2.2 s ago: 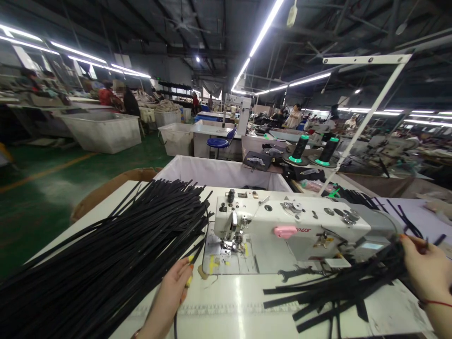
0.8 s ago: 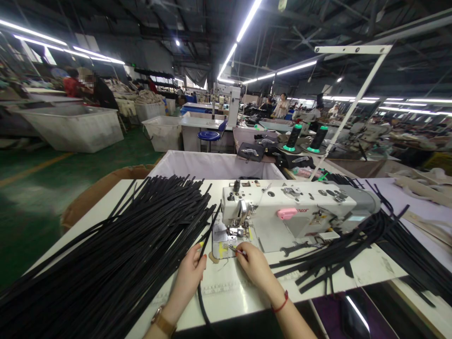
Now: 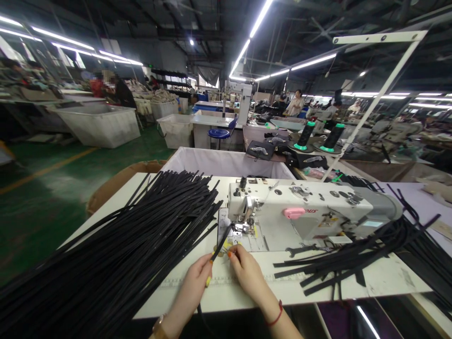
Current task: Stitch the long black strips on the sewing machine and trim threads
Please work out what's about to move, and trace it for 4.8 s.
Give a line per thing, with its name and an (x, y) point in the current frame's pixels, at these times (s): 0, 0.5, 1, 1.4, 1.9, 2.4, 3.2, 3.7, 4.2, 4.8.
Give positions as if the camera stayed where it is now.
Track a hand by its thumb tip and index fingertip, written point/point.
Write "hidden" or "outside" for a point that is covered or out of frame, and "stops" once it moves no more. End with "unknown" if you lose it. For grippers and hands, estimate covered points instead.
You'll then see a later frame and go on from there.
long black strip: (210, 262) (209, 259) (210, 255) (206, 262) (151, 279) outside (156, 329) (168, 314) (175, 314) (174, 310)
small thread snips: (234, 252) (229, 251) (222, 247) (220, 250) (186, 267) outside outside (222, 285) outside outside
left hand: (215, 259)/(216, 259) (214, 255)/(213, 259) (216, 252)/(214, 252) (214, 257)/(212, 253) (152, 278)/(162, 274) outside/(129, 323) outside/(175, 318) (167, 321)/(185, 299) (174, 324)/(190, 305) (170, 324)/(187, 300)
right hand: (232, 252)/(229, 254) (230, 249)/(231, 258) (222, 250)/(221, 250) (222, 251)/(218, 253) (186, 272)/(181, 265) outside/(127, 337) (173, 335)/(153, 320) (205, 281)/(202, 295) (186, 318)/(177, 302) (185, 314)/(169, 308)

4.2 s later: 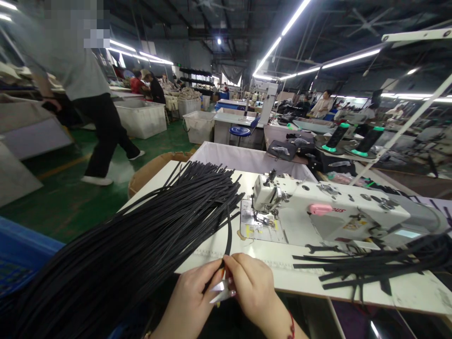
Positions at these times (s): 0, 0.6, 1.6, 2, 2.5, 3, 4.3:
long black strip: (223, 265) (223, 262) (221, 266) (224, 269) (226, 272) (222, 277) (213, 270)
small thread snips: (225, 290) (236, 285) (244, 263) (242, 266) (242, 269) (262, 262) (237, 262)
left hand: (223, 272)/(232, 262) (220, 270)/(230, 258) (220, 274)/(227, 258) (222, 279)/(229, 261) (223, 281)/(232, 265) (219, 286)/(226, 269) (200, 258)/(205, 274)
right hand: (232, 268)/(224, 256) (231, 266)/(222, 257) (240, 268)/(239, 258) (241, 271)/(240, 261) (240, 273)/(239, 264) (256, 265)/(256, 251) (221, 255)/(224, 270)

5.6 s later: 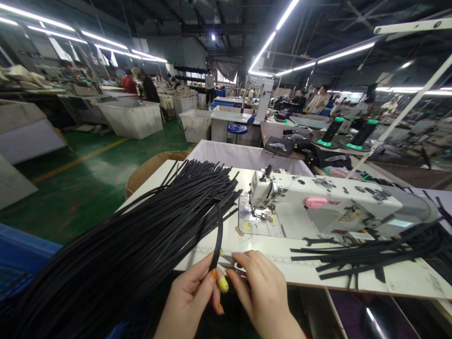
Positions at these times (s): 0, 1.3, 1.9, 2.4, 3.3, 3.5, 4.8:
long black strip: (214, 266) (220, 266) (224, 269) (229, 277) (228, 273) (223, 274) (217, 271)
small thread snips: (234, 265) (242, 266) (244, 268) (249, 272) (242, 272) (256, 270) (234, 273)
left hand: (217, 269)/(221, 252) (221, 273)/(223, 256) (228, 272)/(234, 270) (222, 281)/(227, 283) (228, 280)/(232, 265) (224, 279)/(226, 259) (221, 275)/(224, 270)
right hand: (232, 269)/(232, 258) (231, 272)/(230, 258) (233, 266)/(231, 279) (238, 276)/(238, 290) (245, 277)/(245, 273) (257, 271)/(255, 266) (236, 278)/(234, 266)

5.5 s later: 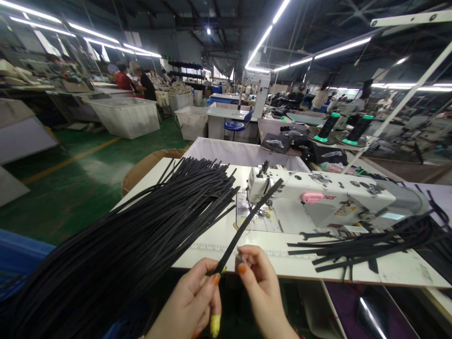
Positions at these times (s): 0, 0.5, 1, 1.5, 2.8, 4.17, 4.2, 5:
long black strip: (219, 269) (219, 266) (224, 268) (229, 271) (219, 271) (225, 273) (224, 273) (216, 266)
small thread snips: (241, 261) (235, 267) (232, 283) (265, 265) (241, 270) (256, 264) (256, 264) (246, 271)
left hand: (222, 271)/(225, 274) (222, 268)/(226, 267) (225, 273)/(228, 279) (226, 274)/(226, 288) (223, 277)/(228, 266) (227, 281)/(232, 262) (226, 280)/(230, 260) (222, 271)/(226, 267)
right hand: (242, 262)/(240, 251) (236, 273)/(233, 261) (237, 272)/(223, 260) (246, 260)/(247, 266) (239, 276)/(239, 265) (251, 270)/(250, 260) (252, 270)/(251, 257) (241, 279)/(242, 264)

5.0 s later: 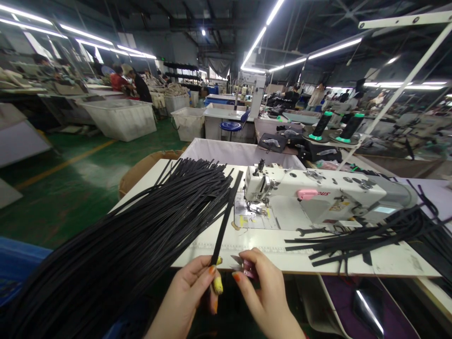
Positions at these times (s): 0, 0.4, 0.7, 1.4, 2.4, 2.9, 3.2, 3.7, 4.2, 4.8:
long black strip: (214, 262) (217, 266) (218, 267) (226, 271) (228, 265) (231, 273) (234, 272) (236, 273) (235, 268) (241, 279)
small thread snips: (243, 266) (236, 266) (238, 267) (249, 258) (242, 288) (248, 270) (247, 279) (249, 273) (250, 280) (267, 263)
left hand: (219, 266)/(223, 262) (223, 271)/(225, 262) (225, 272)/(226, 262) (232, 275)/(236, 269) (230, 267)/(231, 270) (227, 264)/(229, 253) (235, 275)/(241, 267) (240, 278)/(244, 286) (239, 271)/(240, 274) (236, 282)/(240, 290)
right hand: (238, 273)/(239, 259) (235, 272)/(234, 257) (236, 271)/(236, 257) (253, 252)/(245, 248) (241, 281)/(235, 284) (243, 268)/(240, 272) (245, 270)/(238, 272) (239, 271)/(233, 266) (252, 275)/(248, 281) (254, 263)/(257, 278)

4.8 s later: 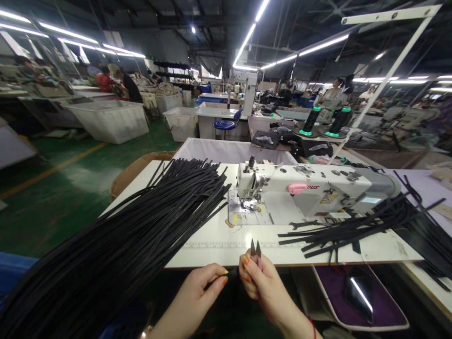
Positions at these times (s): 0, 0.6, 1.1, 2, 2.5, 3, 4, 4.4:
long black strip: (232, 274) (222, 266) (228, 270) (225, 266) (223, 268) (227, 263) (230, 269) (225, 263)
small thread snips: (256, 256) (267, 283) (255, 273) (241, 270) (261, 265) (242, 262) (250, 262) (267, 270)
left hand: (227, 277)/(231, 284) (223, 267)/(225, 271) (228, 274)/(229, 267) (225, 271)/(229, 262) (225, 272)/(228, 258) (232, 267)/(239, 271) (232, 271)/(241, 270) (227, 266)/(235, 260)
right hand: (244, 257)/(247, 272) (252, 280)/(254, 292) (255, 279)/(256, 271) (243, 276)/(244, 269) (259, 268)/(258, 261) (245, 269)/(241, 250) (251, 262)/(253, 250) (252, 266)/(250, 255)

